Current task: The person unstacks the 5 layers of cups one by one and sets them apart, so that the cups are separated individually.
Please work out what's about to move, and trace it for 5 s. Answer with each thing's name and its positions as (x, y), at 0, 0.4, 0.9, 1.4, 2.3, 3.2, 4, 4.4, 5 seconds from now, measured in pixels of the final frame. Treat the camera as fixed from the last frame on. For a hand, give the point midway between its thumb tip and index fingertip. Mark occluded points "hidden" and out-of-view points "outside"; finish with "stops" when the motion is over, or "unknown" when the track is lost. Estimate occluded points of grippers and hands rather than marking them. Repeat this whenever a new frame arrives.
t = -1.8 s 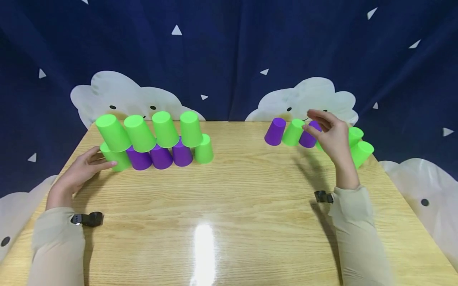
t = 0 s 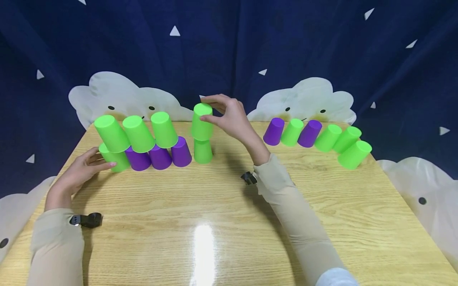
green plastic cup: (203, 122) (224, 122) (264, 132) (302, 142) (332, 151) stops
right hand: (203, 110) (227, 111) (270, 120) (309, 131) (340, 140) (340, 133) (251, 118) (198, 112) (159, 118)

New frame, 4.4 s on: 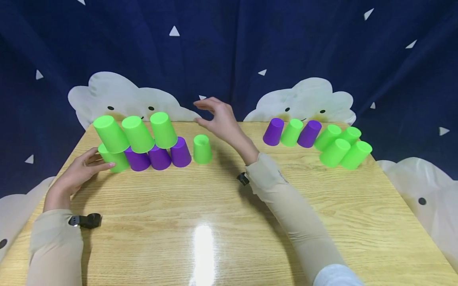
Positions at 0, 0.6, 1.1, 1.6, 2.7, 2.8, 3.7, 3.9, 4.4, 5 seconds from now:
green plastic cup: (163, 130) (163, 131) (166, 129) (185, 119) (276, 128) (284, 132) (313, 148) stops
right hand: (197, 113) (158, 118) (162, 115) (182, 108) (280, 117) (288, 122) (318, 138) (320, 139) (320, 135) (270, 123)

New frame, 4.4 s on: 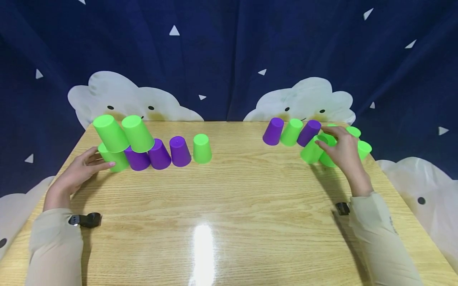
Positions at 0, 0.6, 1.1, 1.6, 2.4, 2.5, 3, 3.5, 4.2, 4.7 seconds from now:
green plastic cup: (137, 133) (137, 133) (137, 133) (137, 133) (138, 130) (141, 128) (173, 120) (233, 119) (279, 139) (291, 146)
right hand: (320, 135) (270, 122) (196, 114) (137, 117) (133, 117) (136, 115) (173, 109) (237, 109) (284, 129) (297, 137)

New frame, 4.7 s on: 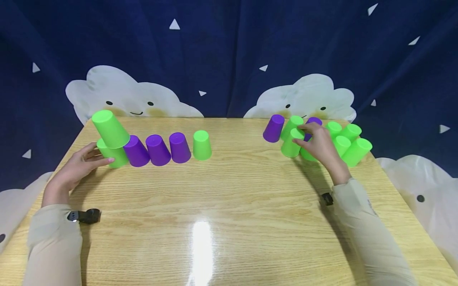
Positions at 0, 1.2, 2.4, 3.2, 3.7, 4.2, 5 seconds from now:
green plastic cup: (110, 129) (110, 129) (110, 129) (109, 131) (108, 130) (131, 118) (226, 118)
right hand: (297, 134) (290, 127) (147, 117) (100, 116) (100, 116) (125, 105) (229, 108)

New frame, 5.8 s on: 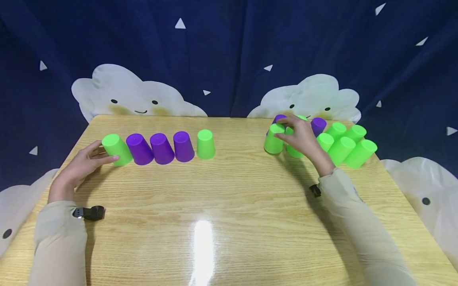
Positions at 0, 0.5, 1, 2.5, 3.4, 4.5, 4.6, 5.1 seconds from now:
green plastic cup: (205, 145) (205, 145) (205, 145) (205, 145) (216, 139) (323, 153) (335, 156) (367, 168)
right hand: (278, 129) (285, 133) (286, 130) (206, 136) (220, 130) (335, 145) (347, 147) (378, 159)

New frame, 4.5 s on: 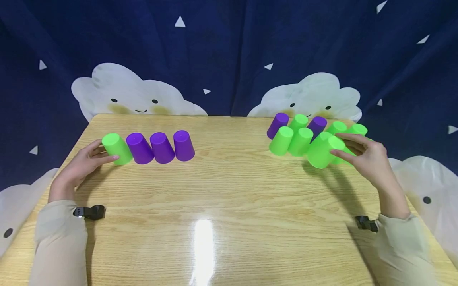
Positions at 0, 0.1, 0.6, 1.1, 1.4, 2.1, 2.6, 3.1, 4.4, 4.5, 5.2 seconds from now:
green plastic cup: (324, 153) (336, 155) (368, 167) (368, 169) stops
purple plastic cup: (184, 145) (184, 145) (184, 145) (184, 145) (184, 145) (184, 145) (184, 145) (184, 145) (188, 144) (192, 141) (255, 140)
right hand: (336, 144) (347, 146) (379, 158) (380, 159) (383, 157) (339, 134) (268, 124) (210, 125) (189, 134) (193, 132) (260, 132)

